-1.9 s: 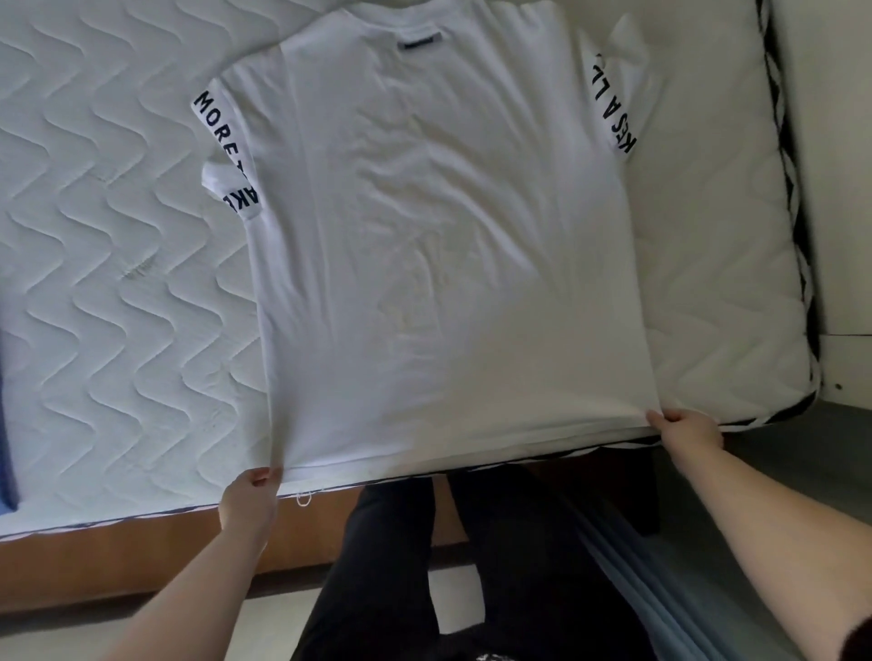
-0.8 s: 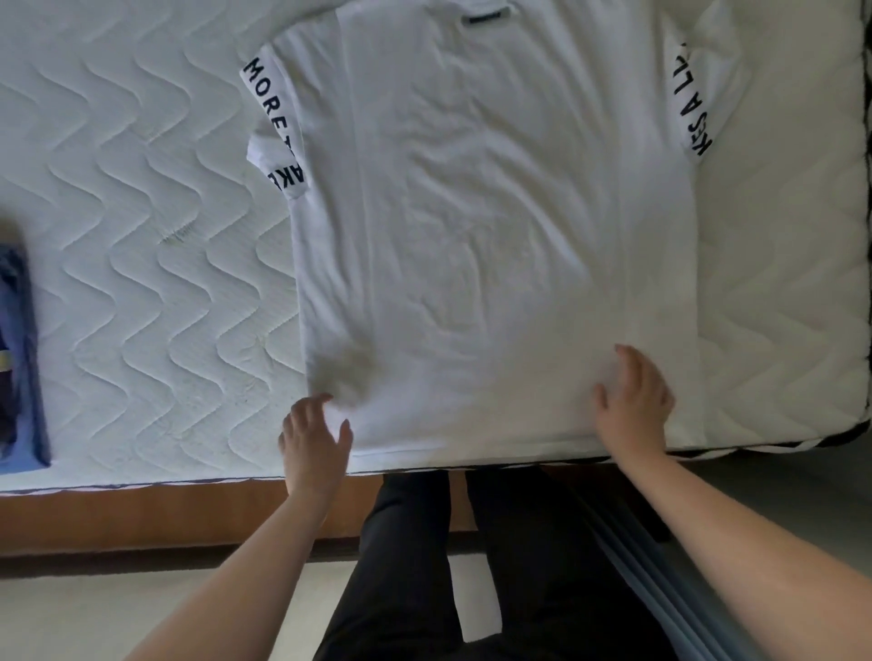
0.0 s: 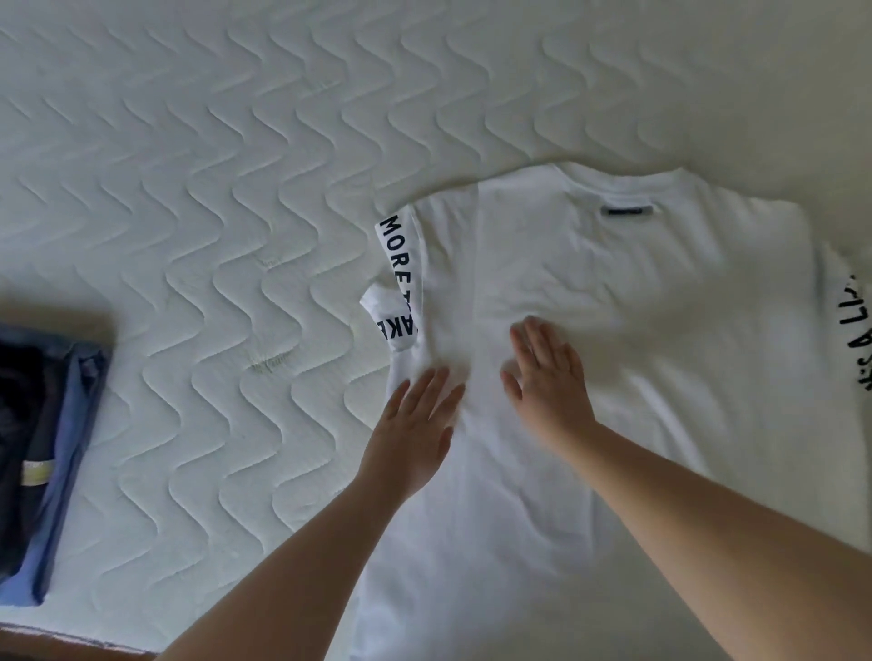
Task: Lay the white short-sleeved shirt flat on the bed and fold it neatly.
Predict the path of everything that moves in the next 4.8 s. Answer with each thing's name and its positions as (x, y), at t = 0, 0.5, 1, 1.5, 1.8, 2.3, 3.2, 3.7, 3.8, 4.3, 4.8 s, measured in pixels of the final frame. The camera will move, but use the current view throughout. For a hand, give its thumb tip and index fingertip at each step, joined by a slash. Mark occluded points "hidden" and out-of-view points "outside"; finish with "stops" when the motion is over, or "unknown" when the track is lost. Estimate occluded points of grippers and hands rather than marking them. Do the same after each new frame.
white T-shirt with black lettering: (627, 416) (630, 397) (619, 383) (619, 383) (617, 378) (608, 370) (608, 373) stops
left hand: (444, 430)/(453, 386) (465, 367)/(461, 323) (454, 355)/(458, 322) (422, 270)/(406, 266) (424, 277)/(399, 266) (330, 328)/(341, 344) (326, 294)/(311, 274) (362, 374)/(358, 363) (351, 363)/(353, 356) (389, 367)/(391, 331) (388, 350)/(390, 338)
right hand: (507, 373)/(519, 329) (473, 257)/(485, 219) (467, 250)/(474, 209) stops

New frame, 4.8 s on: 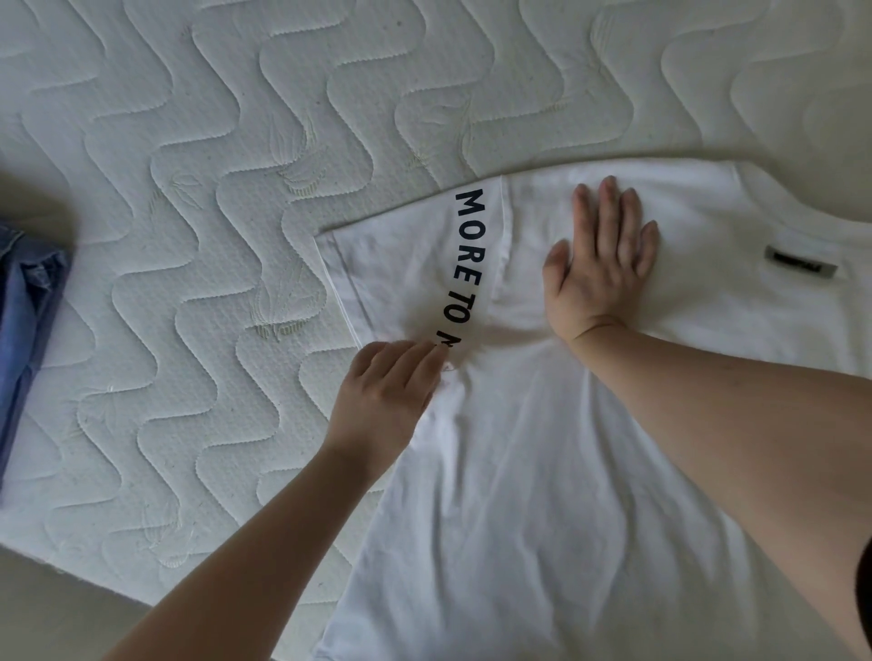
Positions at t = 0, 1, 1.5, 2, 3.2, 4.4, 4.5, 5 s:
white T-shirt with black lettering: (695, 477) (700, 475) (701, 473) (692, 479) (673, 499) (803, 533) stops
left hand: (430, 363)/(436, 344) (453, 385)/(461, 328) (536, 243)/(531, 190) (526, 256)/(531, 197) outside outside outside outside
right hand: (568, 246)/(593, 190) (568, 246)/(593, 193) (569, 254)/(593, 192) (563, 252)/(585, 193) outside outside outside outside

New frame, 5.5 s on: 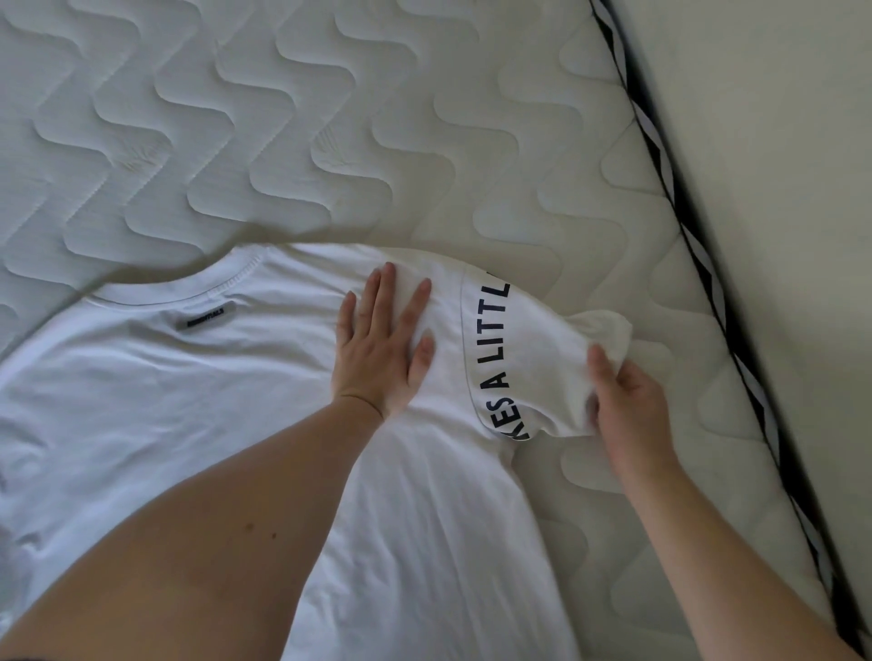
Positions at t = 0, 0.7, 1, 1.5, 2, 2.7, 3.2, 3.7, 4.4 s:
white T-shirt with black lettering: (279, 542) (294, 529) (284, 521) (298, 517) (311, 541) (308, 556) (322, 567) (330, 565) (322, 570)
left hand: (425, 332)/(418, 280) (401, 253)/(397, 229) (375, 234)/(377, 226) (511, 312)/(495, 290) (504, 324)/(520, 299) (554, 306)/(510, 297) (594, 316)/(575, 282) (581, 304)/(605, 272) (619, 310)/(589, 277)
right hand: (596, 344)/(580, 370) (598, 322)/(584, 335) (605, 329)/(592, 334) (607, 320)/(593, 329) (641, 298)/(585, 327) (556, 438)/(552, 407) (559, 458)/(560, 440) (553, 422)/(596, 399) (579, 396)/(582, 404)

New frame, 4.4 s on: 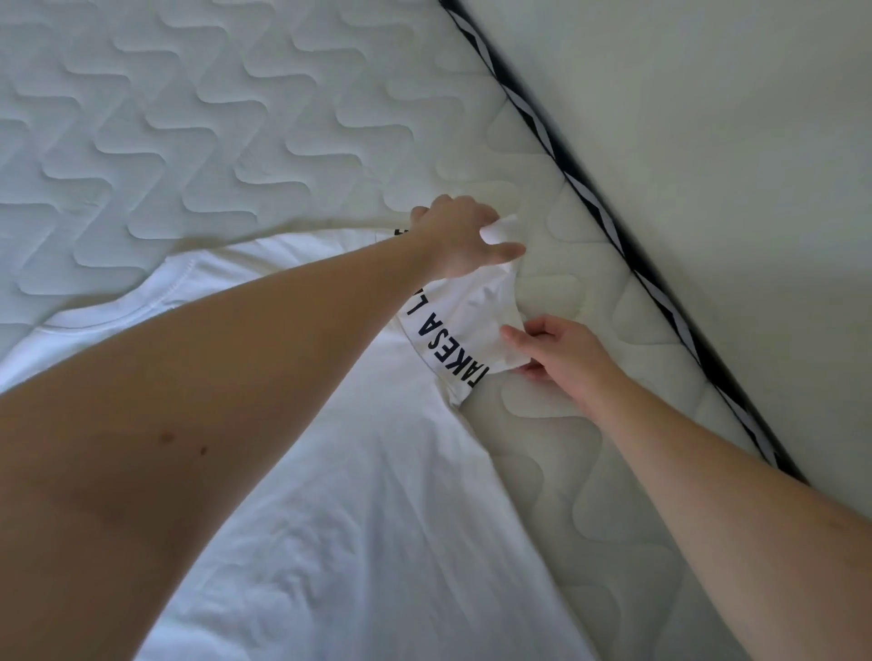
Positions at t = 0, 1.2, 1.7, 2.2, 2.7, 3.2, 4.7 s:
white T-shirt with black lettering: (279, 534) (250, 503) (265, 510) (258, 531) (208, 572) (200, 560) (223, 556)
left hand: (515, 244)/(490, 227) (297, 227)/(297, 225) (393, 254)/(409, 223) (351, 236)/(383, 237) (288, 250)/(298, 237) (217, 280)/(231, 302) (321, 336)/(314, 295)
right hand: (500, 329)/(509, 340) (513, 328)/(522, 357) (510, 324)/(524, 357) (498, 325)/(526, 355) (390, 389)/(390, 386) (281, 525)/(268, 521) (394, 522)/(394, 446)

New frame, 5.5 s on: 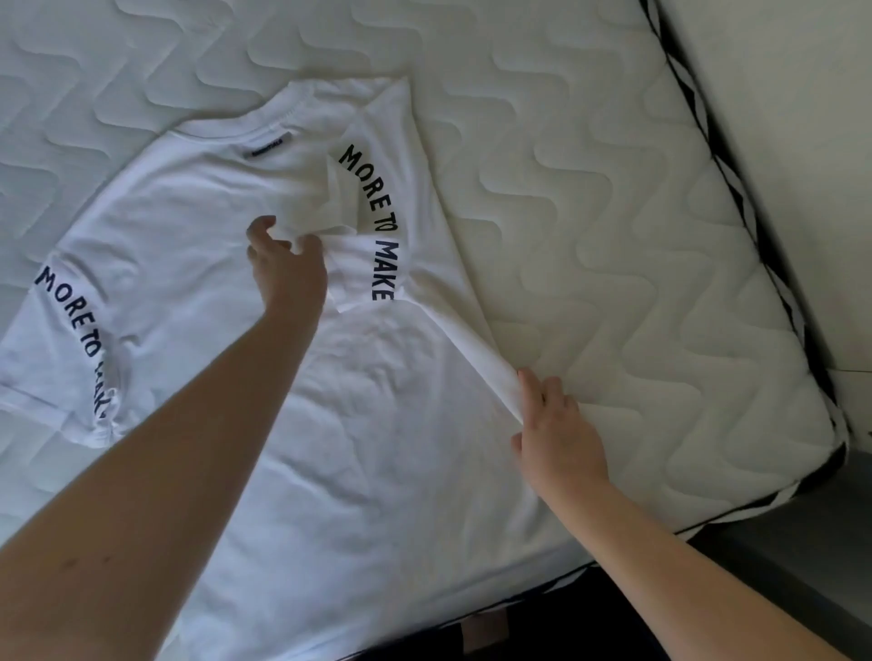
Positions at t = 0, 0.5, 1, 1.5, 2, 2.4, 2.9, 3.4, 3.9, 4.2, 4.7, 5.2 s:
white T-shirt with black lettering: (320, 368) (305, 368) (290, 373) (284, 374) (300, 385) (310, 394) (308, 394) (304, 395) (299, 388) (295, 381) (284, 378) (287, 367)
left hand: (304, 240)/(281, 225) (499, 361)/(498, 358) (473, 386)/(471, 393) (489, 475)/(490, 469) (513, 530)/(512, 518) (516, 525)/(522, 520) (525, 562)/(515, 538) (487, 443)/(481, 463) (478, 476)/(467, 474) (482, 485)/(462, 496) (406, 428)/(406, 444) (345, 263)/(316, 270)
right hand: (519, 428)/(527, 370) (527, 463)/(534, 441) (511, 515)/(540, 486) (597, 540)/(588, 562) (575, 531)/(547, 534) (562, 555)/(556, 549) (565, 541)/(561, 528) (565, 543)/(567, 534) (552, 552)/(574, 543) (543, 566)/(577, 548) (507, 519)/(523, 495) (430, 352)/(438, 318)

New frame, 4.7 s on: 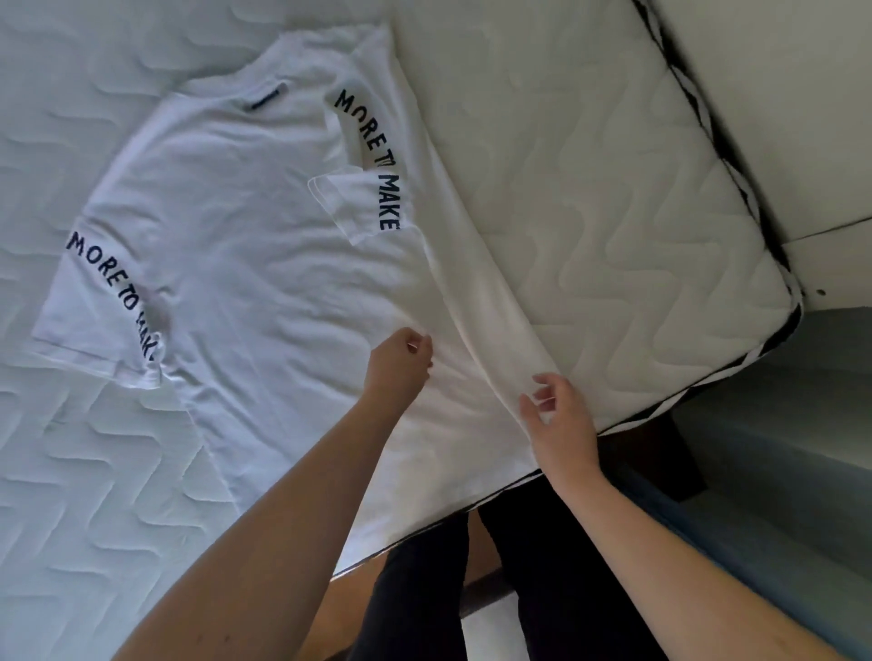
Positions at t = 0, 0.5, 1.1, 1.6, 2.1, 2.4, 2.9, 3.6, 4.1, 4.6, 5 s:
white T-shirt with black lettering: (313, 300) (313, 294) (314, 293) (312, 297) (311, 293) (315, 295) (330, 285) (328, 276) stops
left hand: (425, 335)/(427, 349) (353, 195)/(325, 209) (346, 194)/(365, 221) (418, 219)/(410, 232) (409, 235)/(406, 266) (365, 112)/(364, 137) (398, 46)/(374, 50) (408, 33)/(369, 40) (395, 38)/(383, 28) (385, 41)/(371, 13) (381, 14)/(378, 10)
right hand: (522, 396)/(533, 376) (438, 265)/(441, 237) (453, 233)/(441, 221) (461, 239)/(442, 224) (452, 200)/(435, 181) (438, 170)/(433, 147) (419, 159)/(432, 159) (428, 144)/(438, 169) (419, 144)/(437, 165) (436, 142)/(441, 171) (437, 153)/(438, 167)

